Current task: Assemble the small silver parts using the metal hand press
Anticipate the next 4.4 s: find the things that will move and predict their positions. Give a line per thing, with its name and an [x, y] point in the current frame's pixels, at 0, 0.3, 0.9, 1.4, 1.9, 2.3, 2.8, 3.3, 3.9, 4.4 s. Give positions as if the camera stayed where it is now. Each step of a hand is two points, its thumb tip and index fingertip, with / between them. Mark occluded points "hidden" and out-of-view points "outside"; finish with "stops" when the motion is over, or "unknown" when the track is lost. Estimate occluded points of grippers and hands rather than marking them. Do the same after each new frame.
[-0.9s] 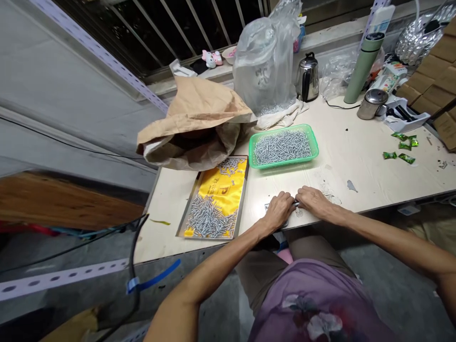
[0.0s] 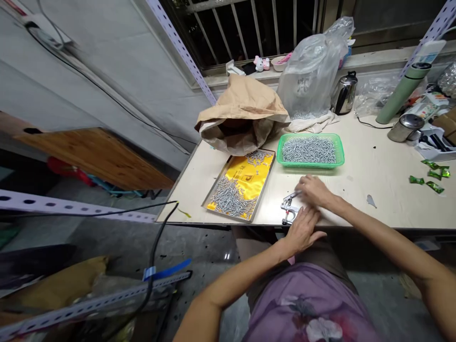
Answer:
metal hand press: [291, 206] [298, 195] [296, 200] [296, 199] [295, 199] [294, 200] [293, 204] [292, 206] [292, 204] [297, 204]
left hand: [325, 234]/[320, 214] [324, 236]/[320, 216] [255, 187]/[259, 187] [241, 189]/[240, 194] [279, 204]/[281, 205] [287, 203]/[285, 206] [287, 208]/[281, 212] [288, 211]/[282, 214] [289, 210]/[282, 214] [298, 206]/[299, 197]
right hand: [299, 195]/[297, 194] [278, 214]/[281, 216] [311, 149]/[307, 143] [313, 202]/[304, 193] [313, 207]/[308, 199] [305, 208]/[300, 201] [306, 206]/[301, 203] [303, 212]/[299, 186] [303, 208]/[300, 187] [302, 207]/[297, 186]

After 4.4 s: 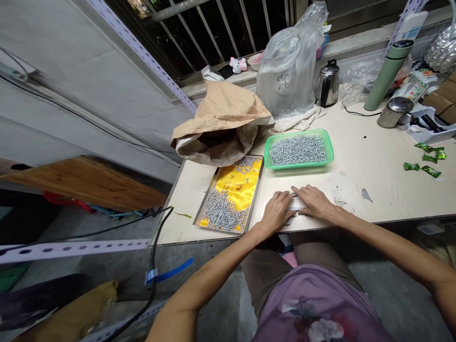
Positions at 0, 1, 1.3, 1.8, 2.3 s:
metal hand press: [293, 206] [303, 204] [288, 207] [293, 198] [291, 203]
left hand: [293, 209]/[292, 200] [302, 211]/[305, 203] [313, 225]/[313, 210] [321, 235]/[314, 219] [310, 223]/[309, 212]
right hand: [297, 210]/[290, 189] [307, 211]/[308, 201] [311, 192]/[310, 191] [277, 217]/[281, 219] [270, 170]/[266, 171]

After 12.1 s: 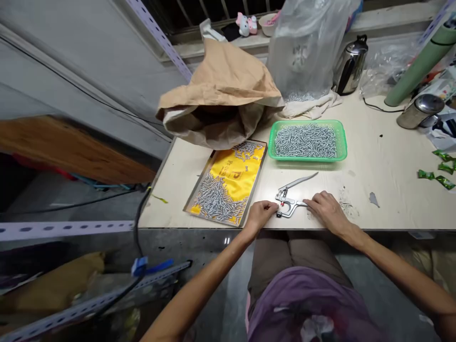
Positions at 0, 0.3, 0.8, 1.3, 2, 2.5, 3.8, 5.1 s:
metal hand press: [292, 200] [291, 200] [291, 205] [291, 207] [291, 208] [300, 206] [289, 210] [292, 204]
small silver pin: [279, 206] [281, 206] [281, 214] [282, 217] [281, 220] hidden [279, 215] hidden
left hand: [279, 204]/[277, 209] [286, 204]/[278, 213] [287, 214]/[279, 221] [290, 217]/[281, 224] [287, 218]/[280, 225] [299, 211]/[302, 197] [278, 212]/[272, 216] [237, 163]/[239, 164]
right hand: [309, 205]/[303, 203] [309, 202]/[302, 201] [303, 211]/[297, 185] [300, 210]/[293, 184] [302, 210]/[297, 193] [303, 210]/[295, 191] [307, 216]/[302, 200] [309, 205]/[302, 205]

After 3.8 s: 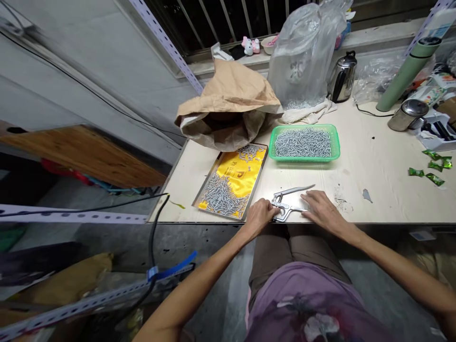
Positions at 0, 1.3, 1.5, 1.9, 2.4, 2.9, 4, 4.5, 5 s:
small silver pin: hidden hidden hidden hidden [242, 188] [282, 208] [282, 214] stops
left hand: [277, 207]/[271, 212] [239, 162]/[242, 164] [225, 181]/[226, 184] [228, 181]/[230, 183] [242, 185]/[242, 188] [282, 207]/[279, 210] [284, 213]/[281, 218] stops
right hand: [304, 210]/[299, 196] [305, 201]/[299, 200] [304, 200]/[299, 200] [303, 200]/[299, 198] [305, 200]/[299, 199] [304, 201]/[300, 200] [306, 202]/[302, 204] [303, 191]/[299, 188] [297, 178]/[298, 183]

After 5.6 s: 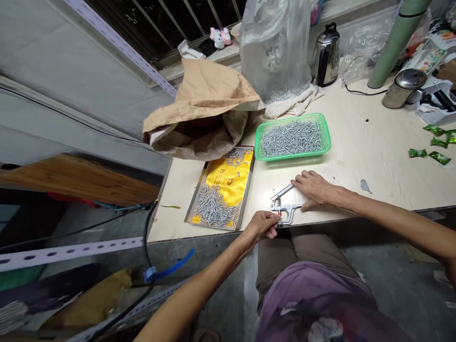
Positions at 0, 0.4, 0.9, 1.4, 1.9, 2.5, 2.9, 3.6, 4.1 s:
metal hand press: [288, 205] [288, 206] [299, 201] [301, 201] [284, 202] [282, 204] [282, 201] [279, 203] [279, 205]
small silver pin: [279, 217] [278, 216] [277, 216] [277, 215] [276, 215] [274, 211] [271, 194] [263, 150] hidden
left hand: [285, 216]/[278, 221] [278, 215]/[276, 223] [299, 209]/[299, 189] [298, 205]/[296, 201] [315, 221]/[312, 205] [272, 210]/[269, 214] [275, 213]/[270, 211] [263, 156]/[261, 155] [206, 193]/[212, 193]
right hand: [302, 210]/[294, 185] [302, 207]/[300, 192] [306, 211]/[303, 193] [304, 203]/[305, 200] [300, 179]/[300, 180] [296, 210]/[290, 201] [297, 206]/[292, 202] [297, 207]/[291, 204] [294, 209]/[289, 204]

